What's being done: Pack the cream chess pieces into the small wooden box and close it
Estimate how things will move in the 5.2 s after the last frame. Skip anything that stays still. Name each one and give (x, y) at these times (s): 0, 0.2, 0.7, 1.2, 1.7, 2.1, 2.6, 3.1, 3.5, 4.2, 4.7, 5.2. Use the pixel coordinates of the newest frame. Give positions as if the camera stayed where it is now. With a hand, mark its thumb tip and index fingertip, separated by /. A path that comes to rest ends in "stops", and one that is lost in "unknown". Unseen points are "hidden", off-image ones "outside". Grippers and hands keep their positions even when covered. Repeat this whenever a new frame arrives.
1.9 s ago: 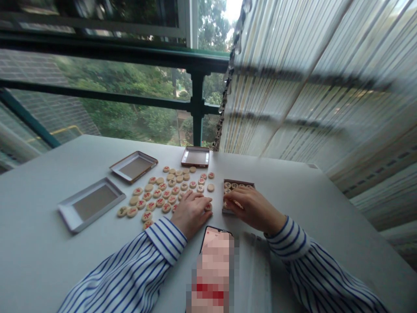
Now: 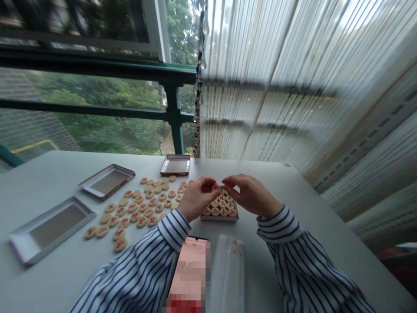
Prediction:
round cream chess piece: (216, 187) (218, 187) (218, 189) (217, 187) (219, 188) (219, 189) (218, 189) (227, 193) (230, 196) (231, 201) stops
left hand: (221, 192)/(217, 184) (222, 193)/(220, 184) (221, 196)/(220, 183) (221, 193)/(219, 187) (222, 191)/(222, 188) (221, 192)/(223, 189) (220, 191)/(220, 189) (209, 189)/(211, 185) (206, 193)/(208, 188) stops
right hand: (226, 187)/(222, 185) (226, 186)/(222, 186) (222, 189)/(219, 190) (222, 189)/(219, 189) (221, 194)/(218, 190) (222, 191)/(220, 190) (222, 195)/(220, 192) (229, 196)/(228, 195) (232, 199)/(232, 198) (232, 204)/(232, 204) stops

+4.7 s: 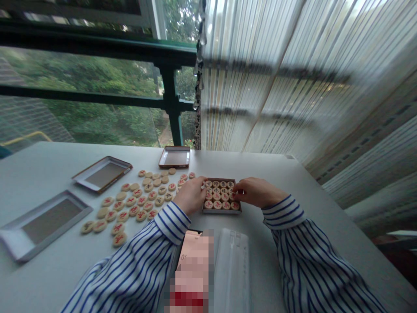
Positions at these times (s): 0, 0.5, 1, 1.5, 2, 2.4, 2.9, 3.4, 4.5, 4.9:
left hand: (206, 188)/(209, 181) (206, 187)/(209, 181) (206, 187)/(209, 181) (206, 187)/(208, 179) (207, 187)/(209, 179) (208, 189)/(210, 181) (193, 207)/(195, 200) (149, 205)/(153, 205) (110, 219)/(113, 210) (111, 219)/(114, 211)
right hand: (235, 197)/(235, 198) (237, 198)/(234, 198) (237, 198)/(233, 197) (240, 185)/(237, 187) (238, 183)/(237, 185) (237, 181)/(235, 183) (224, 192)/(227, 197) (200, 208)/(202, 211) (133, 220)/(139, 219) (128, 216)/(131, 214)

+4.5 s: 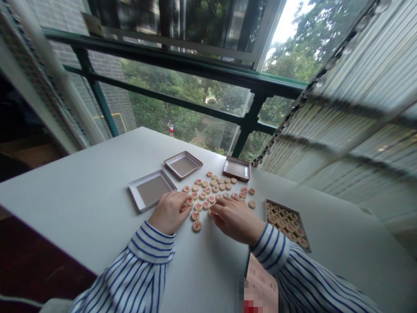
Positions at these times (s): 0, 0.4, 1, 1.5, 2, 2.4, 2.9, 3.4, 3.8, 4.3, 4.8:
round cream chess piece: (190, 202) (189, 202) (190, 200) (190, 197) (195, 196) (213, 200) (251, 207) (274, 210) (279, 213) (280, 214) (282, 216)
left hand: (191, 205)/(192, 198) (192, 205)/(192, 200) (192, 203)/(192, 198) (192, 200)/(192, 192) (197, 200)/(195, 193) (216, 206)/(213, 198) (254, 213)/(250, 204) (279, 219)/(275, 211) (282, 220)/(278, 212) (280, 220)/(280, 212) (282, 223)/(283, 211)
right hand: (215, 215)/(215, 215) (211, 210)/(208, 208) (212, 211)/(209, 208) (214, 212)/(210, 208) (224, 209)/(218, 202) (252, 211)/(244, 201) (277, 221)/(268, 211) (291, 224)/(282, 217) (298, 221)/(288, 216) (293, 216)/(283, 213) (291, 218)/(282, 214)

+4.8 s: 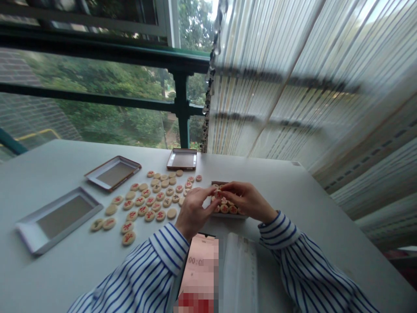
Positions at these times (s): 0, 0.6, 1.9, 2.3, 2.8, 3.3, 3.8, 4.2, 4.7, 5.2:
round cream chess piece: (218, 194) (218, 192) (238, 186) (240, 191) (239, 193) stops
right hand: (223, 194)/(218, 192) (222, 198)/(216, 192) (240, 188)/(238, 186) (240, 192)/(240, 191) (239, 193)/(239, 193) (239, 194)/(239, 194) (241, 191)/(237, 191) (241, 194)/(238, 194) stops

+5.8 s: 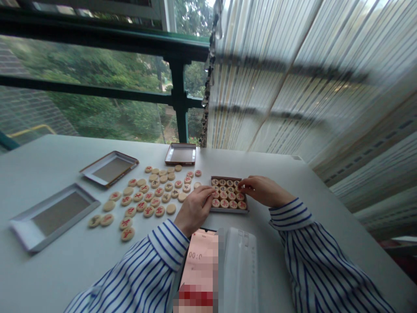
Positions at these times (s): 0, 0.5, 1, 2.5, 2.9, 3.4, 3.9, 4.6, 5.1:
round cream chess piece with red character: (198, 173) (198, 173) (198, 173) (199, 172) (205, 168) (218, 171) (224, 173) stops
left hand: (213, 196)/(218, 191) (212, 195)/(218, 190) (205, 188)/(208, 182) (201, 172)/(201, 170) (208, 171)/(209, 164) (221, 175)/(222, 168) (227, 177)/(225, 170) stops
right hand: (242, 190)/(239, 190) (243, 180)/(240, 182) (245, 176)/(240, 176) (234, 172)/(229, 171) (235, 172)/(230, 170) (232, 171)/(228, 172) stops

